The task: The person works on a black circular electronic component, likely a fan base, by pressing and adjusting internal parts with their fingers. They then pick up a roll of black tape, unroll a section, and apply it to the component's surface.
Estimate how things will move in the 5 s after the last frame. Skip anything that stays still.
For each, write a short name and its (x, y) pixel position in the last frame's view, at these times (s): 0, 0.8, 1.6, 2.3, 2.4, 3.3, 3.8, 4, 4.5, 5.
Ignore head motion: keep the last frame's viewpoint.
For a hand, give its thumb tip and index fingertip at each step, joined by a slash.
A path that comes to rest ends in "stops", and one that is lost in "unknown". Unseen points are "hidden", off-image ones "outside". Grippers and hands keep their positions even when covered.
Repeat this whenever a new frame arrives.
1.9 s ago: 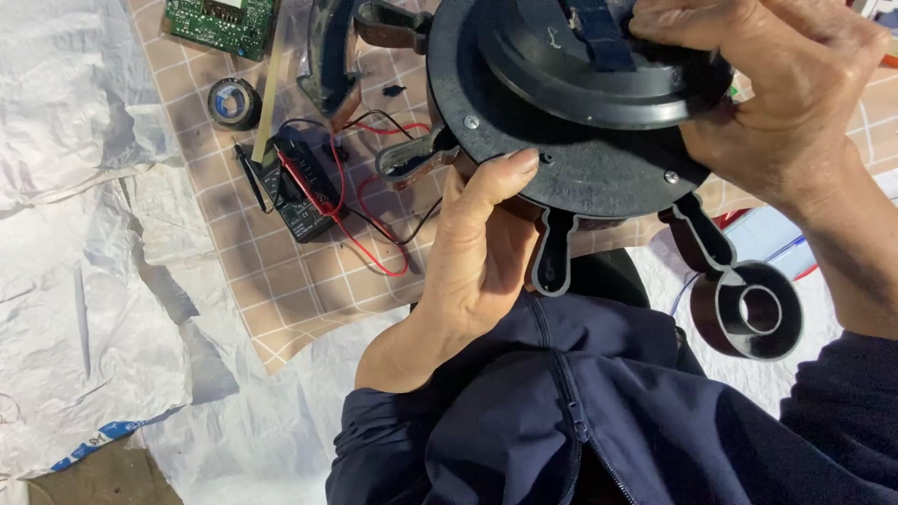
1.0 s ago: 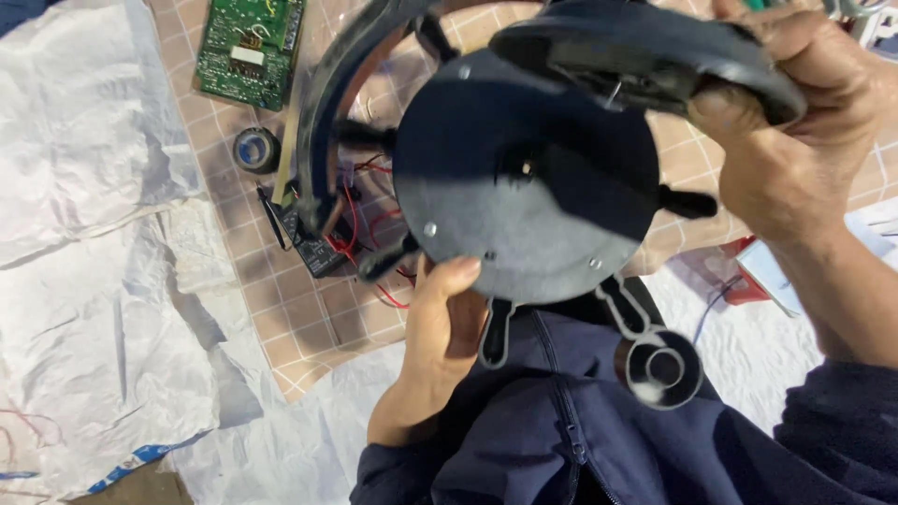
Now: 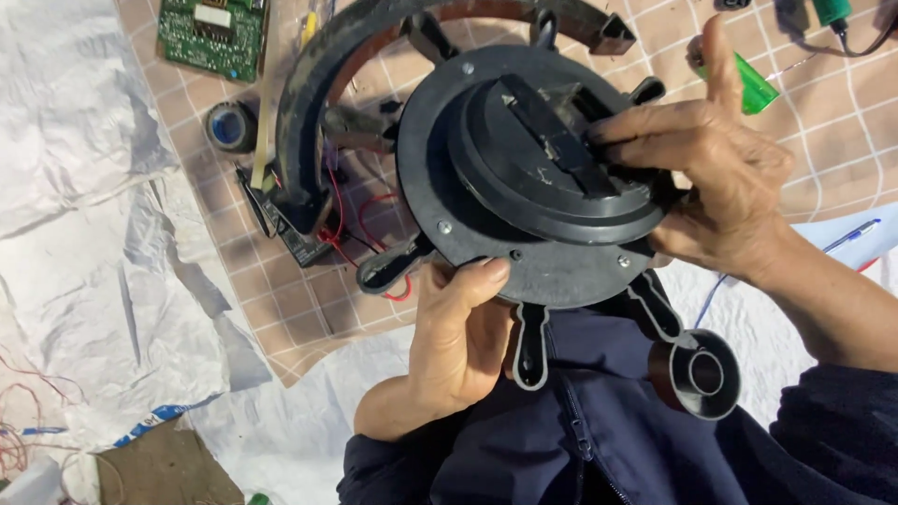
black ship-wheel and anchor clock body: (525, 177) (524, 174) (523, 147) (511, 134) stops
round black clock back cover: (558, 151) (546, 159) (528, 133) (507, 127) (507, 126) (510, 113) (509, 107) (511, 104) (512, 117) (505, 129)
left hand: (505, 262)/(515, 240) (495, 269)/(500, 257) (486, 225)/(483, 195) (429, 222)/(420, 207) (436, 193)/(417, 162) (524, 159)/(506, 84) (522, 162)/(512, 88) (522, 155)/(520, 87) (508, 159)/(505, 94) (524, 217)/(525, 114)
right hand: (633, 223)/(626, 156) (600, 213)/(613, 165) (602, 152)/(569, 160) (523, 215)/(514, 162) (518, 217)/(512, 165) (539, 172)/(522, 129) (534, 166)/(519, 132) (534, 171)/(528, 142) (530, 188)/(523, 140) (642, 122)/(622, 119)

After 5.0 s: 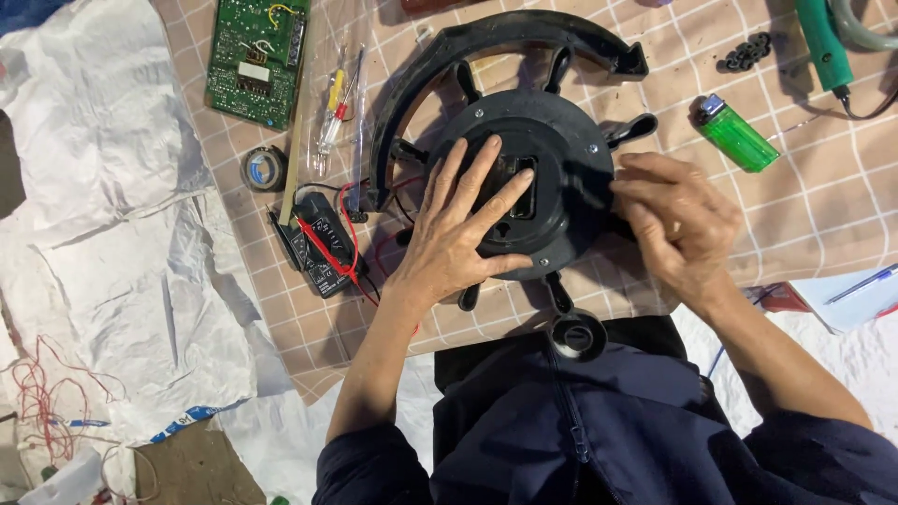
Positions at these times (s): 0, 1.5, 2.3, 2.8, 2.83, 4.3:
round black clock back cover: (511, 185) (508, 185) (483, 150) (475, 153) (475, 153) (501, 146)
left hand: (529, 263)/(527, 176) (543, 243)/(518, 168) (462, 204)/(456, 129) (460, 203)/(452, 131) (461, 203)/(452, 132) (472, 166)/(471, 133)
right hand: (633, 192)/(616, 187) (655, 194)/(639, 192) (597, 206)/(594, 199) (478, 143)/(497, 167) (477, 144)/(495, 169) (493, 149)/(526, 183)

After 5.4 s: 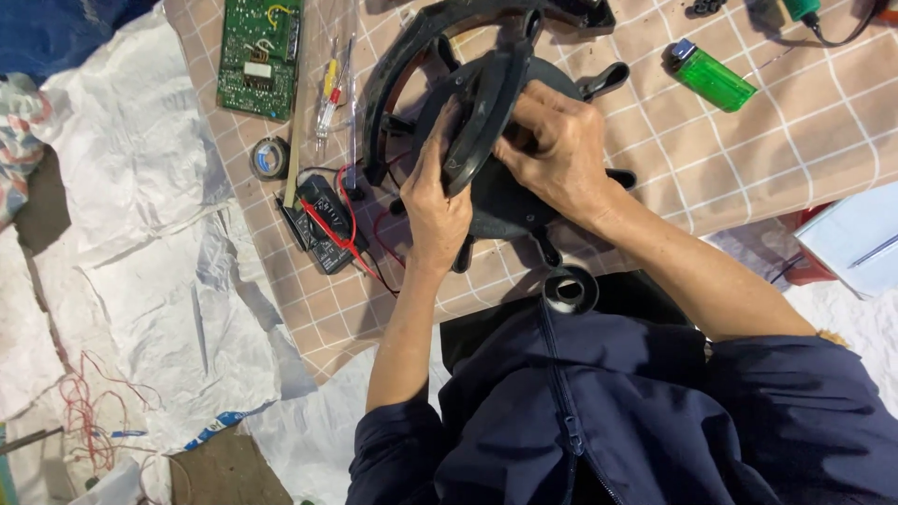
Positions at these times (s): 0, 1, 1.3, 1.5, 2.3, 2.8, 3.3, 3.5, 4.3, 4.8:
round black clock back cover: (485, 119) (485, 131) (488, 138) (499, 144) (495, 146) (484, 130) (505, 140) (505, 142) (497, 146) (481, 143)
left hand: (470, 149)/(451, 110) (452, 158)/(453, 122) (457, 161)/(468, 130) (443, 173)/(487, 140) (436, 174)/(487, 141) (476, 157)/(460, 117) (482, 171)/(488, 132) (444, 185)/(494, 137) (452, 164)/(491, 140) (428, 165)/(467, 138)
right hand: (479, 119)/(488, 114) (600, 75)/(588, 76) (669, 60)/(652, 57) (669, 58)/(653, 60) (659, 69)/(643, 72) (668, 71)/(649, 72) (666, 69)/(649, 74) (663, 70)/(646, 75) (657, 73)/(642, 77) (645, 79)/(629, 78)

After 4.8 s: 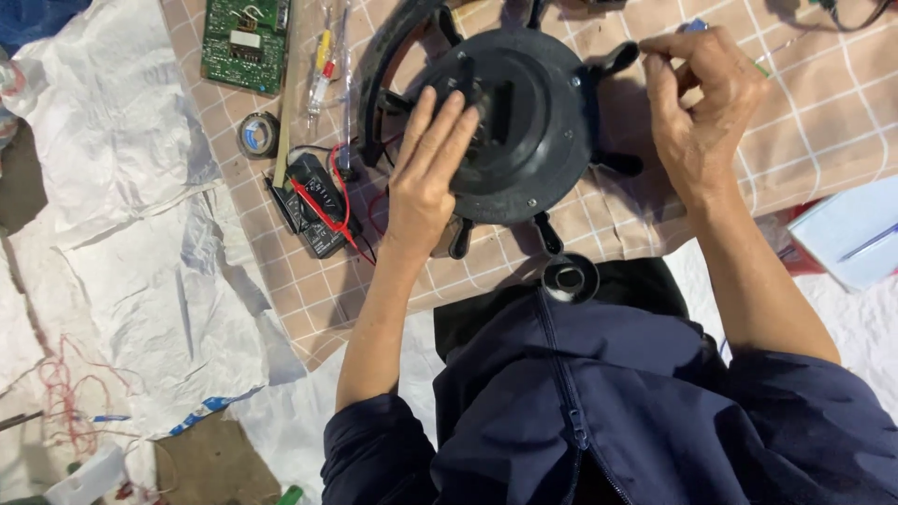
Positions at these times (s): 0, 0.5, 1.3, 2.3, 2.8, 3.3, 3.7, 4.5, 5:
black ship-wheel and anchor clock body: (501, 126) (501, 126) (501, 126) (515, 114) (506, 90) (489, 95) (486, 97) (470, 28) (436, 18)
round black clock back cover: (484, 119) (493, 149) (555, 87) (549, 64) (452, 62) (407, 48) (426, 41) outside outside
left hand: (427, 142)/(470, 112) (486, 174)/(487, 166) (409, 226)/(412, 195) (454, 166)/(453, 154) (415, 160)/(417, 130) (366, 167)/(381, 142) (354, 180)/(358, 146) (266, 117)/(302, 116) (235, 203)/(240, 138)
right hand: (660, 54)/(644, 52) (493, 159)/(489, 61) (557, 60)/(550, 20) (552, 16)/outside (471, 54)/outside (522, 166)/(425, 41) (521, 173)/(447, 22) (505, 69)/outside (482, 93)/outside

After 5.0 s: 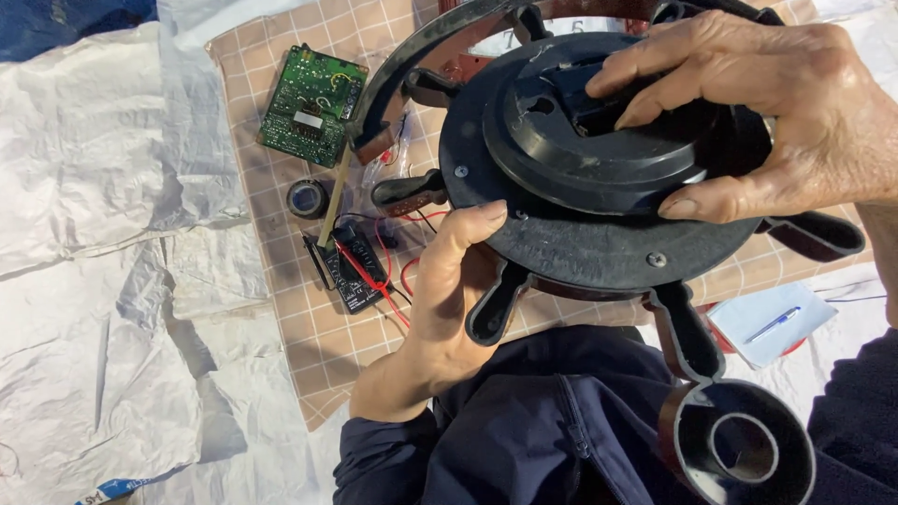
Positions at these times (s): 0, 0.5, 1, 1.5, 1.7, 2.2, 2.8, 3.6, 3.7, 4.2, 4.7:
black ship-wheel and anchor clock body: (600, 166) (579, 169) (539, 183) (525, 201) (529, 208) stops
round black clock back cover: (610, 123) (580, 146) (545, 172) (532, 188) (535, 195) (535, 202) (537, 201) (531, 198) (531, 200) (534, 210) (534, 210)
left hand: (492, 257)/(500, 218) (492, 224)/(514, 209) (481, 227)/(484, 209) (487, 245)/(484, 225) (497, 251)/(491, 234) (499, 264)/(486, 279) (546, 242)/(513, 171) (548, 244)/(512, 169) (548, 245)/(512, 170) (546, 252)/(518, 182) (383, 336)/(369, 317)
right hand: (663, 215)/(626, 113) (633, 231)/(581, 159) (558, 240)/(537, 191) (549, 236)/(529, 205) (553, 243)/(534, 213) (547, 245)/(527, 217) (567, 226)/(554, 191) (556, 219)/(542, 156) (557, 221)/(543, 157) (686, 204)/(686, 174) (710, 219)/(703, 207)

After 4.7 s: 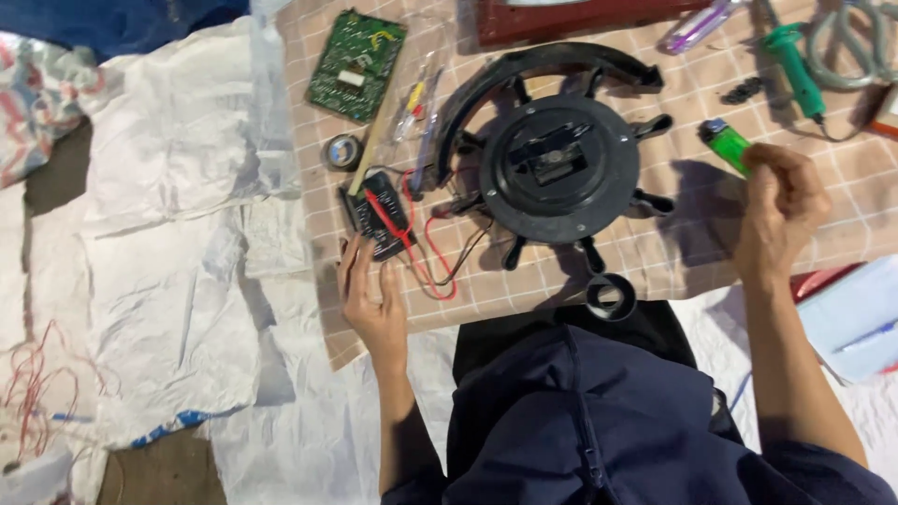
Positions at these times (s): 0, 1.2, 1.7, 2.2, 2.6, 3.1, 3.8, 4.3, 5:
roll of black tape: (342, 151) (343, 148) (352, 156) (587, 265) (597, 271) (596, 284) (579, 298) (557, 241) (609, 172)
left hand: (384, 263)/(372, 242) (338, 166)/(344, 150) (360, 178)/(356, 165) (574, 285)/(578, 280) (595, 295)/(590, 290) (619, 321)/(594, 304) (612, 325)/(582, 306) (553, 254)/(563, 255) (585, 175)/(587, 172)
right hand: (764, 168)/(755, 153) (762, 172)/(754, 160) (774, 177)/(766, 162) (680, 244)/(664, 236) (643, 269)/(616, 242) (615, 290)/(623, 282) (642, 261)/(654, 270) (633, 264)/(629, 257) (626, 205)/(620, 215)

